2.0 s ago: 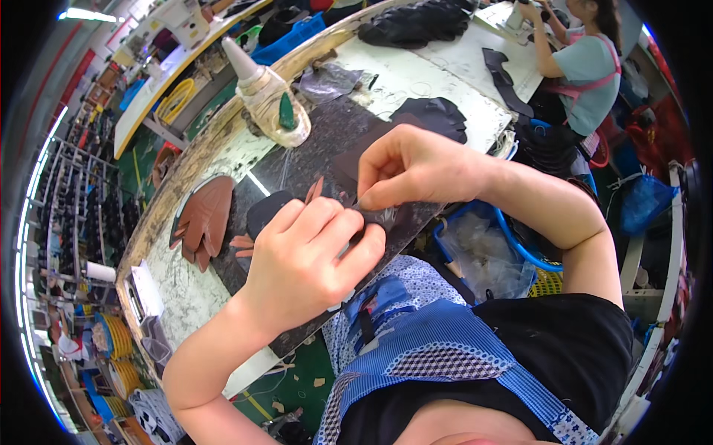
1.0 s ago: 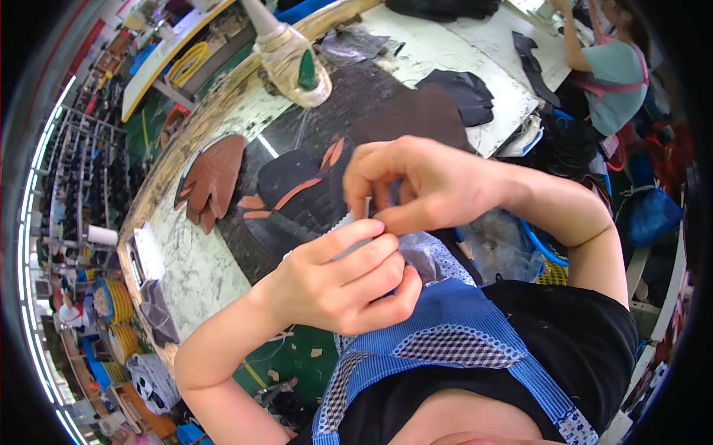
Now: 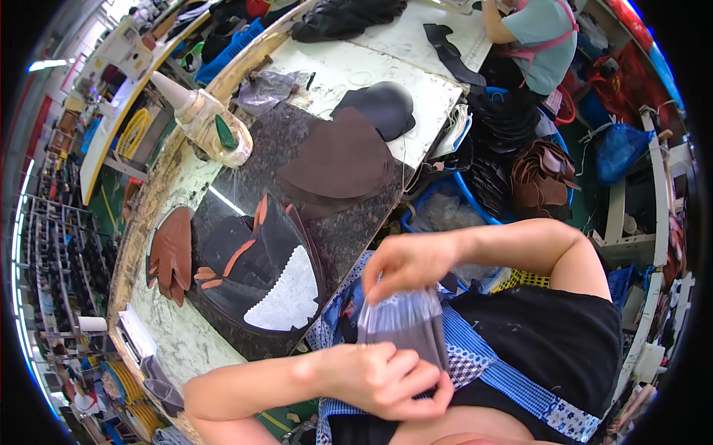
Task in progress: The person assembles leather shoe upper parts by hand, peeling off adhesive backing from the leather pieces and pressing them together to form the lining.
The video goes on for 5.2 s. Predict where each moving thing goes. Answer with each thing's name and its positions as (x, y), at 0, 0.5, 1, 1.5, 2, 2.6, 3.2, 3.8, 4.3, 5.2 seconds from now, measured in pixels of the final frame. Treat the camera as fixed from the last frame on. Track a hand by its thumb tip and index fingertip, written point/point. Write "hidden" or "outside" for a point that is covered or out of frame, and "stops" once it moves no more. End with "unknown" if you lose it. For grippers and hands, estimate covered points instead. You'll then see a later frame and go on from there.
dark brown lining piece: (412, 343) (378, 347) (203, 279) (187, 241) (231, 235) (241, 323) (261, 288) (271, 268) (260, 273) (255, 296)
clear backing film: (399, 311) (463, 255) hidden hidden hidden hidden hidden hidden hidden hidden
leather shoe upper with white toe patch: (172, 251) (172, 251) (172, 251) (172, 251) (172, 251) (172, 251) (172, 251) (172, 251) (172, 251) (162, 264)
left hand: (412, 371)/(432, 377) (348, 359)/(370, 365) (157, 272)/(152, 271) (197, 227)/(174, 193) (180, 248)/(192, 231) (251, 352)/(204, 342) (253, 309)/(223, 295) (290, 288)/(259, 261) (320, 305)/(271, 260) (181, 280)/(177, 276)
right hand: (379, 297)/(374, 296) (452, 231)/(452, 227) (240, 220)/(240, 213) (185, 226)/(170, 221) (289, 167)/(265, 151) (324, 262)/(282, 233) (308, 244)/(273, 218) (302, 242)/(283, 215) (295, 254)/(266, 202) (155, 226)/(166, 231)

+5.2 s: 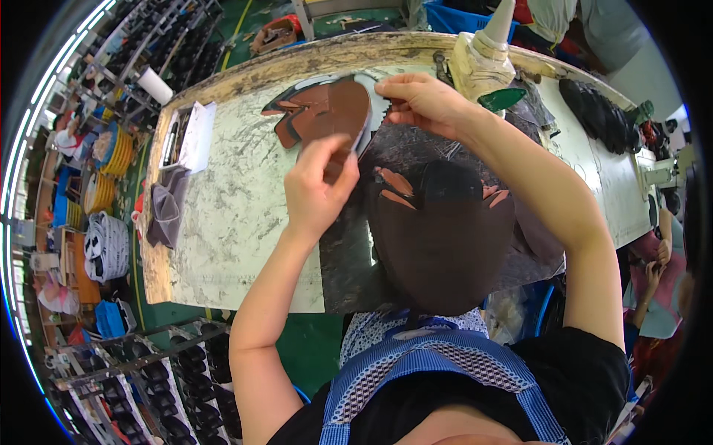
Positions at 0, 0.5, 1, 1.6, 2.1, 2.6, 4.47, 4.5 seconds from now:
stack of dark brown lining pieces: (537, 231) (537, 231) (537, 231) (552, 194) (547, 185) (524, 188) hidden hidden
leather shoe upper with white toe patch: (377, 102) (501, 144) (472, 232) (463, 250) stops
leather shoe upper with white toe patch: (329, 113) (334, 139) stops
left hand: (352, 154)/(349, 145) (268, 143)/(246, 131) (456, 283)/(478, 250) (563, 147)/(562, 156) (544, 97)/(550, 126) (544, 80)/(539, 111) (536, 183)/(538, 189) (535, 183)/(538, 190)
right hand: (378, 82)/(375, 97) (569, 216)/(554, 225) (543, 253)/(549, 236) (580, 164)/(579, 161) (564, 129)/(561, 140) (575, 155)/(553, 131) (549, 208)/(545, 184) (550, 208)/(546, 184)

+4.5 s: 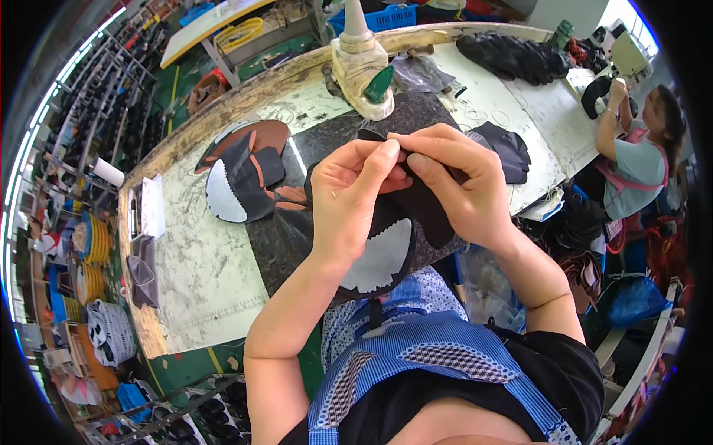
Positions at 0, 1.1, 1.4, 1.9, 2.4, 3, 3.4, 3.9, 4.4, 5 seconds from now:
dark brown lining piece: (423, 202) (443, 219) (454, 207) hidden hidden (363, 194) (431, 176) (361, 163) (345, 208) (285, 205)
left hand: (386, 145)/(398, 149) (410, 198)/(432, 187) (397, 223)/(408, 215) (477, 346)/(465, 344) (444, 326)/(449, 316) (291, 169)/(287, 164) (412, 174)/(409, 140) (282, 157)/(310, 147) (312, 246)/(228, 189) (261, 212)/(257, 60)
right hand: (415, 161)/(399, 140) (433, 186)/(423, 188) (437, 168)/(437, 176) (458, 289)/(455, 282) (525, 285)/(523, 281) (441, 153)/(432, 150) (435, 110)/(404, 99) (443, 149)/(446, 114) (434, 190)/(429, 152) (390, 181)/(301, 221)

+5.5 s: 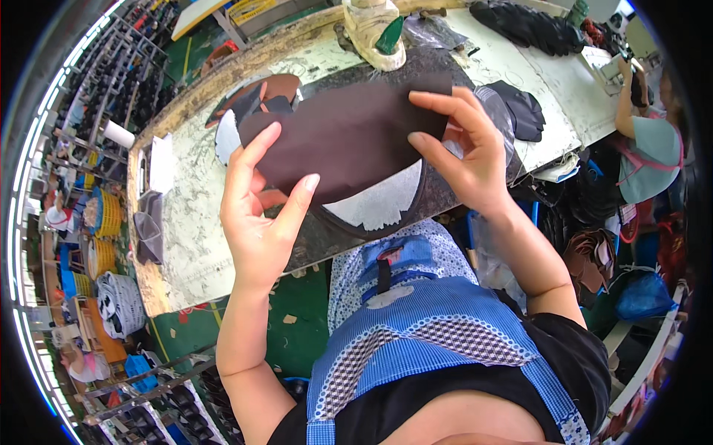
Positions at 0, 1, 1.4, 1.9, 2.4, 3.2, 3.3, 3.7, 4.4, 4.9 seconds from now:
dark brown lining piece: (345, 139) (362, 170) (365, 173) (371, 177) (363, 173) hidden hidden hidden hidden hidden
dark brown lining piece: hidden hidden hidden hidden hidden (491, 93) (463, 64) (386, 119) (411, 118) (432, 119)
clear backing film: hidden hidden hidden hidden hidden hidden hidden hidden (401, 92) (414, 100)
leather shoe upper with white toe patch: (243, 120) (243, 120) (243, 120) (243, 120) (250, 114) (360, 146) (380, 178) stops
left hand: (314, 179)/(278, 124) (330, 193)/(309, 151) (308, 161)/(300, 134) (333, 178)/(324, 147) (230, 158)/(224, 141) (405, 223)/(410, 194) (434, 217)/(435, 184) (385, 91)/(394, 96) (392, 106)/(393, 106) (384, 136)/(398, 125)
right hand: (417, 139)/(416, 99) (422, 157)/(403, 116) (411, 151)/(401, 122) (395, 173)/(387, 161) (481, 132)/(472, 122) (522, 88)/(513, 90) (475, 83)/(466, 92) (399, 105)/(378, 79) (402, 64)/(392, 72) (420, 69)/(410, 83)

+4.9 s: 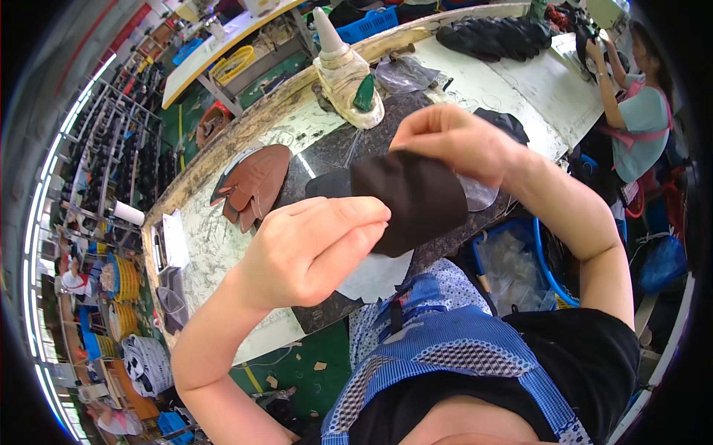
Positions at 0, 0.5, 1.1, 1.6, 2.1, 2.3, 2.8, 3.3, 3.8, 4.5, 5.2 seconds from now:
dark brown lining piece: (410, 200) (419, 213) (462, 343) (441, 261) (333, 194) (351, 155) (355, 198) (346, 267) (359, 248) (369, 244) (353, 249)
clear backing film: (393, 180) (407, 188) (481, 275) hidden hidden hidden hidden hidden hidden hidden hidden
leather shoe upper with white toe patch: (254, 184) (254, 184) (254, 184) (254, 184) (254, 184) (254, 184) (254, 184) (254, 184) (254, 184) (254, 184) (238, 191)
left hand: (369, 227)/(377, 223) (376, 216)/(384, 210) (456, 402)/(455, 408) (435, 215)/(422, 212) (266, 178)/(261, 179) (350, 176)/(341, 116) (282, 175)/(305, 166) (313, 298)/(283, 266) (327, 270)/(314, 242) (377, 263)/(366, 222) (302, 152)/(263, 146)
right hand: (394, 149)/(387, 161) (400, 165)/(404, 173) (477, 238)/(476, 241) (529, 155)/(442, 188) (359, 150)/(353, 146) (335, 171)/(318, 161) (433, 171)/(414, 145) (438, 262)/(426, 215) (418, 236)/(404, 203) (406, 236)/(403, 201) (398, 244)/(388, 201)

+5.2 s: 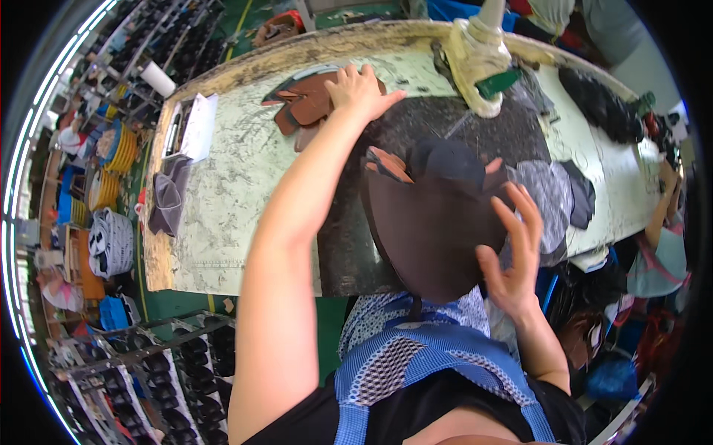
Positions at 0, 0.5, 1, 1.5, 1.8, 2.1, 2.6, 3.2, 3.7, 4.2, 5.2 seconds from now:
dark brown lining piece: hidden hidden hidden hidden (544, 194) (534, 185) (538, 210) (535, 228) (537, 289) (501, 376) (470, 186)
clear backing film: hidden hidden hidden hidden hidden hidden hidden (537, 184) (533, 286) (508, 324) hidden
leather shoe upper with white toe patch: hidden hidden (464, 47) (446, 209) (470, 205) (463, 238) stops
leather shoe upper with white toe patch: (317, 100) (330, 90) (305, 120) (332, 134) (332, 134) (332, 134) (332, 134) (332, 134) (332, 134) (332, 134) hidden
left hand: (403, 96)/(361, 68) (363, 105)/(355, 106) (266, 136)/(267, 143) (448, 276)/(465, 259) (460, 270)/(474, 245) (531, 282)/(541, 268) (531, 164)/(530, 175) (533, 233)/(551, 167) (504, 296)/(515, 300) (475, 420)/(473, 426) (407, 112)/(375, 79)
right hand: (481, 247)/(498, 203) (489, 95)/(478, 102) (586, 71)/(548, 91) (468, 293)/(462, 309) (536, 233)/(543, 232) (545, 205)/(528, 213) (548, 186)/(546, 160) (547, 190)/(532, 178) (523, 269)/(511, 268) (514, 292)/(509, 295) (534, 166)/(529, 150)

